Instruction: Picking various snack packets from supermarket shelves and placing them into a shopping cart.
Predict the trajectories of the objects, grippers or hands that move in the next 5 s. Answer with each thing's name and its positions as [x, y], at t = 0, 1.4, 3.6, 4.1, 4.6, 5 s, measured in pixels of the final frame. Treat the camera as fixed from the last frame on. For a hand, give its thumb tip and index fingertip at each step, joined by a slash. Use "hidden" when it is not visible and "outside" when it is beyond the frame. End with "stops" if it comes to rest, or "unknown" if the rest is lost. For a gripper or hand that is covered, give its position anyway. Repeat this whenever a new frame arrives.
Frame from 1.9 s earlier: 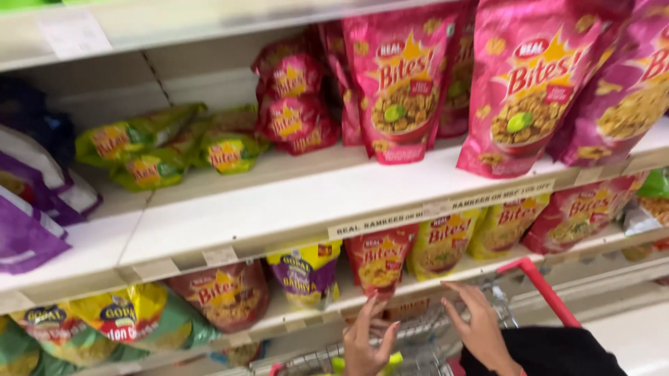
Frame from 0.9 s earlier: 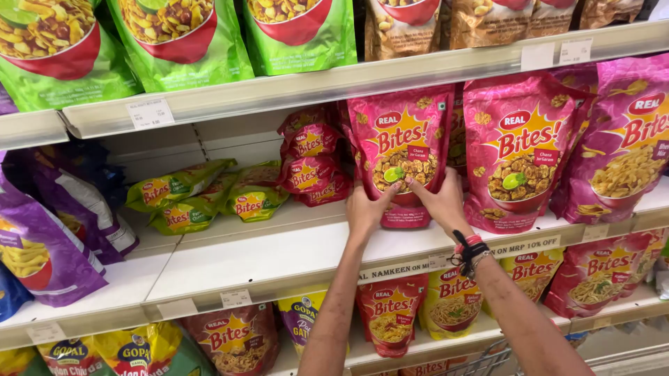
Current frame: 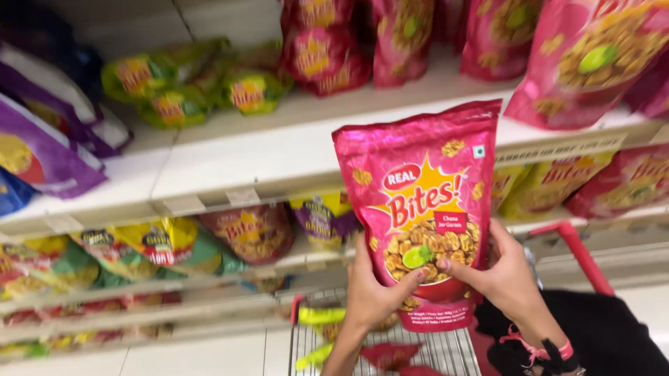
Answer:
pink Chana Jor Garam packet: [423, 214] outside hidden hidden hidden hidden
pink Chana Jor Garam packet: [591, 57] [591, 57] [591, 57] [591, 57] [591, 57] [566, 26]
left hand: [421, 267]/[382, 224] outside unknown
right hand: [444, 264]/[457, 220] outside unknown

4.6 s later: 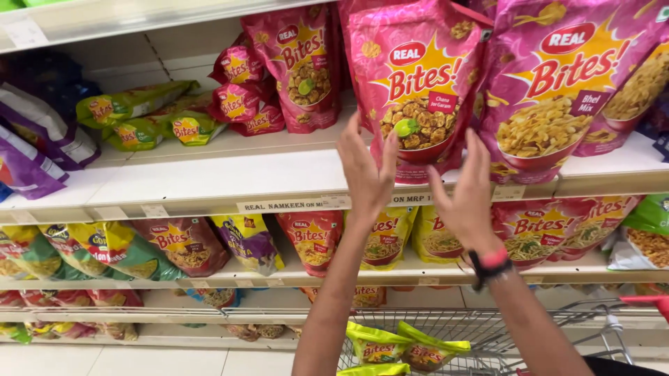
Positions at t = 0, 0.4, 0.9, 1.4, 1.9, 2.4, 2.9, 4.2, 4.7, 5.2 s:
pink Chana Jor Garam packet: [415, 89] [405, 84] [422, 227] [491, 342] [494, 335] [472, 336] [453, 322] stops
magenta Bhel Mix packet: [554, 89] [554, 89] [554, 89] [554, 89] [554, 89] [554, 89] [554, 89] [554, 89] [572, 42] [577, 107]
wire shopping cart with red handle: [502, 350] [502, 350] [502, 350] [502, 350] [502, 350] [502, 350] [500, 365] [474, 362] stops
left hand: [393, 137]/[358, 114] [390, 119]/[370, 110] [395, 264]/[372, 239] [455, 357]/[445, 342] [461, 343]/[458, 330] [441, 340]/[438, 340] [325, 357]/[303, 349] unknown
right hand: [430, 172]/[466, 135] [401, 143]/[465, 113] [416, 284]/[470, 228] outside/[496, 359] [501, 364]/[527, 361] [493, 361]/[495, 357] outside [484, 327]/[478, 309] [566, 100]/[591, 77] [550, 179]/[584, 134]

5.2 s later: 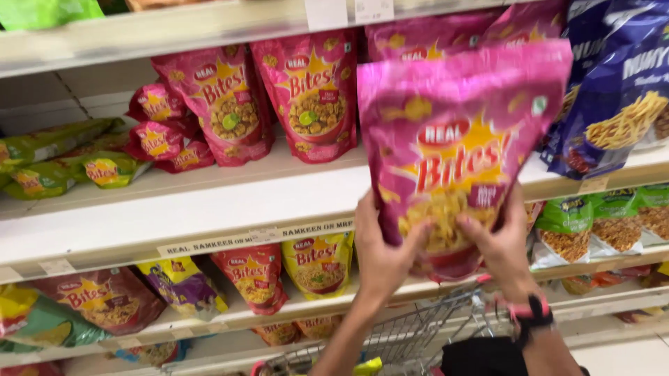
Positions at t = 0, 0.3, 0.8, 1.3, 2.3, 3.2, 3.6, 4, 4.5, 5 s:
magenta Bhel Mix packet: [455, 162] [431, 324] outside outside [411, 355] [401, 359] [401, 360] [395, 370] stops
magenta Bhel Mix packet: [528, 26] [528, 26] [528, 26] [528, 26] [528, 26] [528, 26] [528, 26] [528, 26] [528, 26] [517, 83]
left hand: [428, 221]/[385, 187] [421, 364]/[392, 322] outside outside [377, 350]/[378, 341] [381, 369]/[381, 351] [370, 366]/[374, 361] [378, 368]/[374, 357] [428, 292]/[431, 279] [495, 138]/[467, 116]
right hand: [459, 216]/[483, 171] [447, 360]/[460, 317] outside outside [433, 357]/[435, 348] [431, 375]/[426, 367] outside/[423, 375] [437, 366]/[437, 356] [474, 291]/[487, 276] [505, 142]/[542, 127]

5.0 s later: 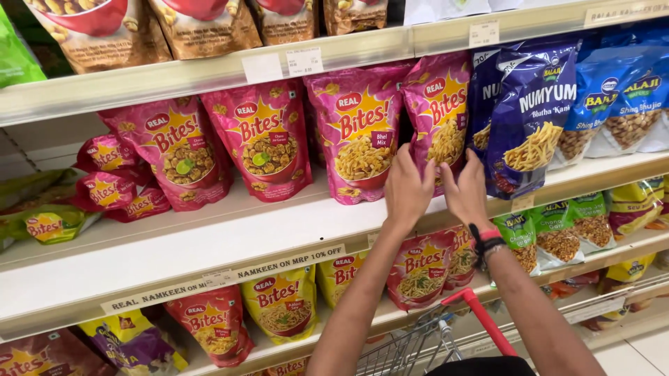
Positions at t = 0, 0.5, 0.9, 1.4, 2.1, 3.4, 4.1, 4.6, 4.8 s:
magenta Bhel Mix packet: [439, 115] [429, 121] [421, 130] [418, 302] outside outside outside stops
left hand: [431, 162]/[406, 145] [422, 157]/[398, 158] [398, 167]/[386, 172] [376, 355]/[366, 342] outside outside outside outside outside
right hand: [443, 166]/[472, 150] [446, 158]/[463, 153] [439, 153]/[451, 143] [427, 350]/[446, 303] outside outside outside outside outside

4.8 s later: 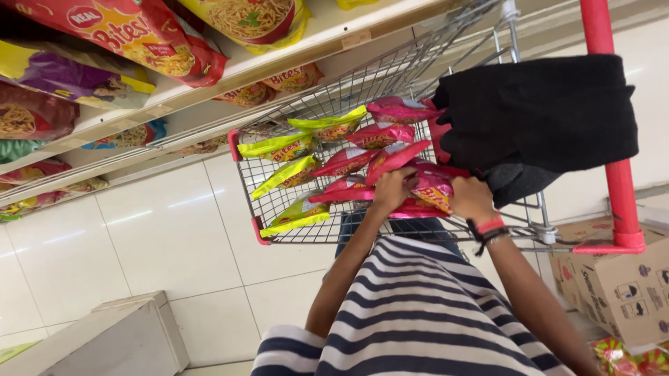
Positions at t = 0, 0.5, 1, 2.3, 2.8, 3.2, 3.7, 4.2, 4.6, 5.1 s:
magenta Bhel Mix packet: [434, 185] [436, 168] [435, 160] hidden hidden hidden hidden hidden hidden hidden
magenta Bhel Mix packet: hidden hidden hidden hidden hidden [447, 144] [426, 152] [423, 147] [417, 156] [377, 201]
left hand: [419, 179]/[418, 166] [434, 168]/[430, 156] [431, 164]/[426, 141] outside outside [410, 180]/[390, 158] [406, 176]/[391, 164] [404, 175]/[386, 167] [394, 190]/[365, 165] [351, 81]/[249, 36]
right hand: [452, 193]/[453, 185] [443, 175]/[448, 164] [437, 168]/[451, 143] unknown

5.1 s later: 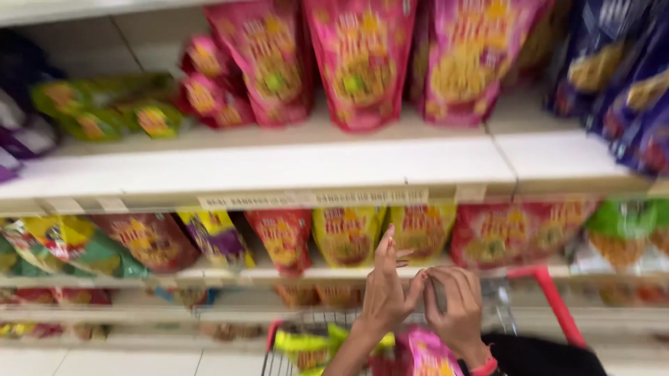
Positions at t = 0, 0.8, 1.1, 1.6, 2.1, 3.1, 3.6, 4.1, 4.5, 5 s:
pink Chana Jor Garam packet: [361, 61] [356, 56] [359, 55] [370, 56] [378, 44] stops
pink Chana Jor Garam packet: [267, 63] [267, 63] [267, 63] [267, 63] [267, 63] [301, 57] [332, 53] [292, 50] stops
left hand: [422, 273]/[389, 240] [354, 90]/[303, 85] [358, 99]/[325, 79] [365, 108]/[333, 80] [297, 99]/[266, 98] [303, 104]/[273, 95] [315, 110]/[303, 98] [298, 106]/[281, 82] [304, 82]/[260, 80] [308, 86]/[269, 78]
right hand: [429, 283]/[431, 271] [365, 101]/[395, 84] [364, 105]/[390, 86] [379, 106]/[404, 86] [372, 119]/[397, 91] [316, 99]/[340, 86] [341, 88]/[357, 70] [310, 103]/[327, 74] [319, 103]/[335, 70] [310, 98]/[330, 65]

